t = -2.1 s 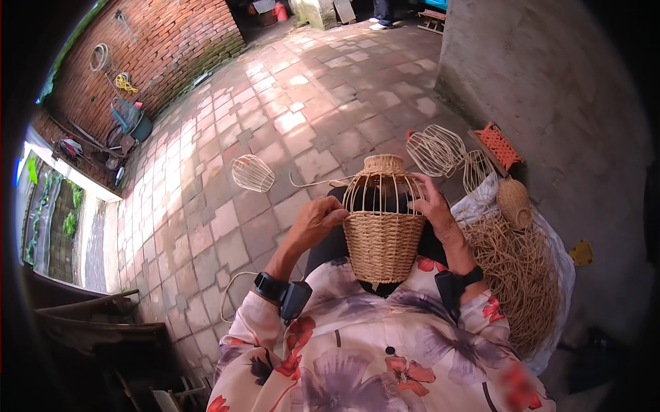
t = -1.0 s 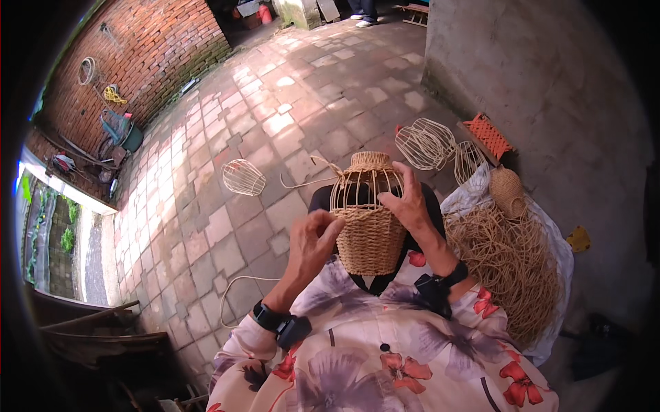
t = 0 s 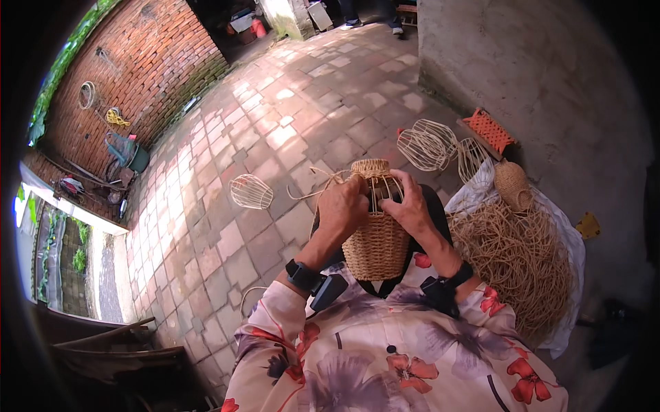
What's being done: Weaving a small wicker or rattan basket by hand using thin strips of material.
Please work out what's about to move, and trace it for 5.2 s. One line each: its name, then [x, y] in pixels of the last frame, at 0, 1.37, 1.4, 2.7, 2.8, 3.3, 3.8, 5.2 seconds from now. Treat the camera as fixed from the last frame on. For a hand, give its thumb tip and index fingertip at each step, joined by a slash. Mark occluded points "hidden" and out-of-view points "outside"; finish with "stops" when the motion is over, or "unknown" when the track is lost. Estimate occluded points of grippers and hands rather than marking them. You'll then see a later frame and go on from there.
long tan weaving strand: [332, 179] [353, 191] [353, 191] [352, 205] [335, 205] [351, 189] [335, 181] [293, 236]
left hand: [360, 198]/[358, 190] [337, 196]/[345, 189] [335, 197]/[344, 191] [335, 214]/[340, 216] [322, 217]/[327, 219] [352, 198]/[353, 197] [341, 221]/[333, 211] [252, 237]/[252, 233]
right hand: [385, 202]/[394, 172] [391, 203]/[392, 203] [391, 201]/[393, 202] [388, 184]/[393, 165] [391, 179]/[398, 159] [399, 189]/[402, 170] [402, 191]/[400, 173] [405, 190]/[401, 173]

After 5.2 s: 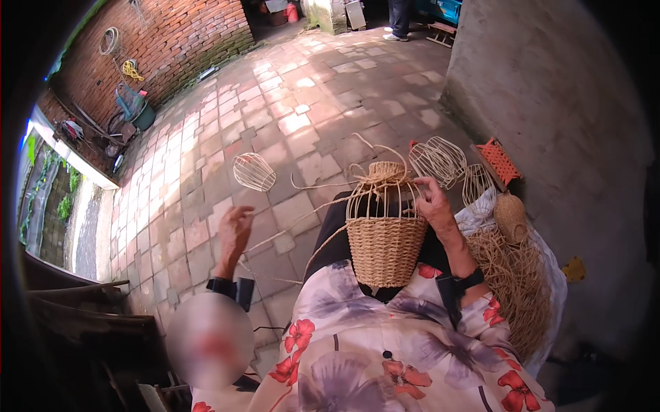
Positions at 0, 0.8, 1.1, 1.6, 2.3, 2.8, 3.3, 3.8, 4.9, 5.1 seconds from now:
long tan weaving strand: [294, 225] [274, 248] [326, 235] [261, 259] [321, 216] [320, 214] [306, 197] [342, 187] [338, 171] [341, 170]
left hand: [252, 217]/[252, 213] [189, 277]/[185, 270] [321, 219]/[323, 213] [209, 243]/[206, 239] [330, 211]/[338, 213] [339, 209]/[344, 212] [355, 205]/[355, 205] [350, 216]/[347, 211] [356, 210]/[353, 209] [357, 211]/[355, 209]
right hand: [416, 201]/[415, 183] [418, 202]/[416, 185] [418, 204]/[416, 186] [417, 203]/[414, 186] [418, 199]/[420, 187] [421, 189]/[419, 182] [420, 198]/[418, 182] [418, 200]/[416, 184] [404, 202]/[414, 180] [390, 206]/[411, 174]

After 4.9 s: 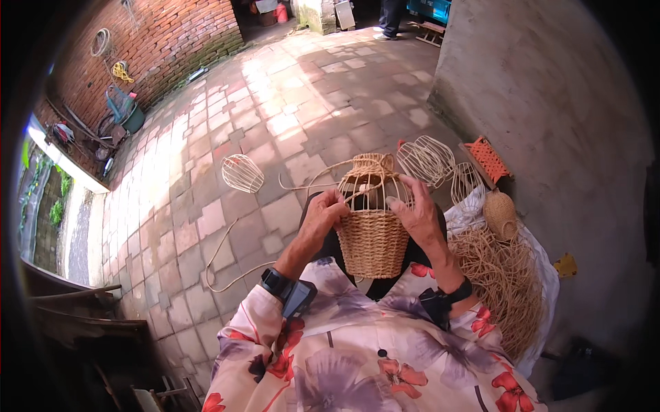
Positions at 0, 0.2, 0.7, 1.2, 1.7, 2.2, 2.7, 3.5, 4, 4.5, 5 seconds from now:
long tan weaving strand: [328, 171] [330, 170] [337, 175] [345, 169] [348, 172] [348, 183] [357, 178] [284, 214] [271, 219] [356, 181] [265, 225]
left hand: [346, 209]/[343, 208] [347, 210]/[345, 209] [354, 198]/[351, 196] [362, 195]/[363, 187] [332, 213]/[328, 206] [346, 203]/[347, 192] [358, 197]/[357, 193] [354, 197]/[356, 192] [221, 234]/[217, 234] [348, 195]/[349, 192] [201, 244]/[200, 242]
right hand: [394, 201]/[403, 179] [380, 205]/[400, 173] [382, 209]/[401, 175] stops

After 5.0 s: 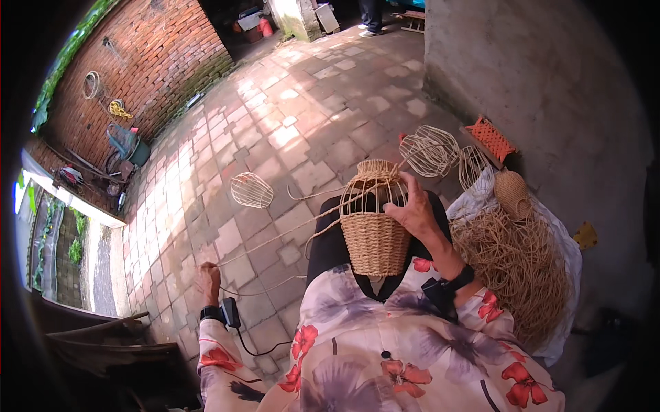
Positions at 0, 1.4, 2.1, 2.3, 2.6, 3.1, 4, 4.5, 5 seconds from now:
long tan weaving strand: [276, 238] [285, 274] [351, 180] [353, 194] [329, 228] [357, 207] [319, 207] [305, 243] [296, 221]
left hand: [217, 265]/[217, 263] [207, 306]/[207, 312] [360, 204]/[360, 190] [354, 201]/[354, 191] [326, 200]/[327, 197] [350, 200]/[352, 195] [276, 205]/[279, 197] [277, 217]/[277, 212] [258, 230]/[255, 225]
right hand: [387, 206]/[401, 172] [390, 196]/[411, 165] [394, 207]/[411, 172] [396, 207]/[411, 172] [406, 204]/[413, 171] [404, 202]/[412, 173] [389, 198]/[402, 170] [393, 199]/[406, 170] [395, 199]/[409, 170]

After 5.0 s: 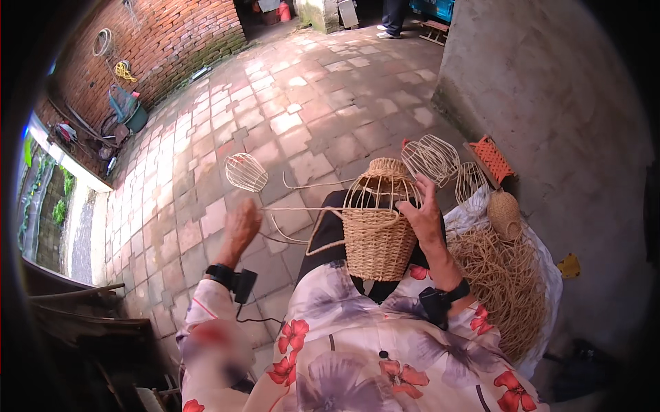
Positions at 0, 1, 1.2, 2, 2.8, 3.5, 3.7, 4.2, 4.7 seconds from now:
long tan weaving strand: [294, 209] [272, 217] [272, 218] [294, 254] [292, 217] [283, 214] [299, 197] [347, 170] [347, 185]
left hand: [254, 212]/[251, 207] [200, 229]/[202, 231] [198, 228]/[199, 231] [342, 208]/[339, 206] [362, 213]/[367, 197] [330, 207]/[337, 210] [340, 195]/[344, 199] [346, 203]/[343, 192] [336, 202]/[342, 209]
right hand: [401, 202]/[419, 176] [395, 202]/[410, 176] [399, 204]/[414, 178] [401, 204]/[412, 180] [392, 192]/[408, 178] [406, 205]/[415, 181] [411, 206]/[417, 181] [415, 209]/[416, 185] [420, 201]/[415, 187]

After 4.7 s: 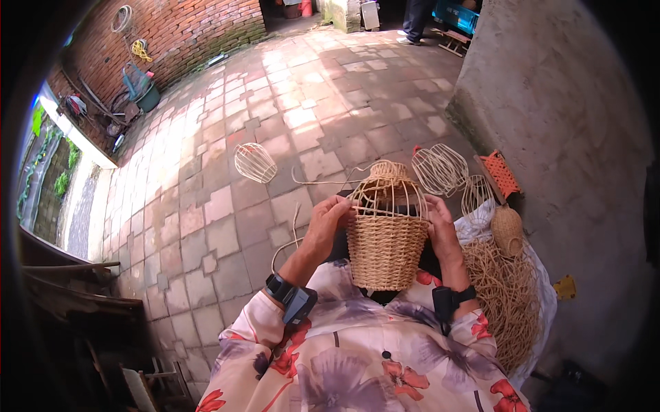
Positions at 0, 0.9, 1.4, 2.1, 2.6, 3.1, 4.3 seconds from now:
long tan weaving strand: [359, 185] [376, 182] [372, 175] [374, 168] [373, 168] [354, 190] [304, 199]
left hand: [346, 201]/[352, 208] [376, 197]/[375, 194] [366, 207]/[363, 194] [364, 205]/[364, 202] [362, 201]/[364, 195] [342, 197]/[344, 189] [257, 210]/[255, 208]
right hand: [429, 207]/[423, 194] [401, 211]/[418, 184] stops

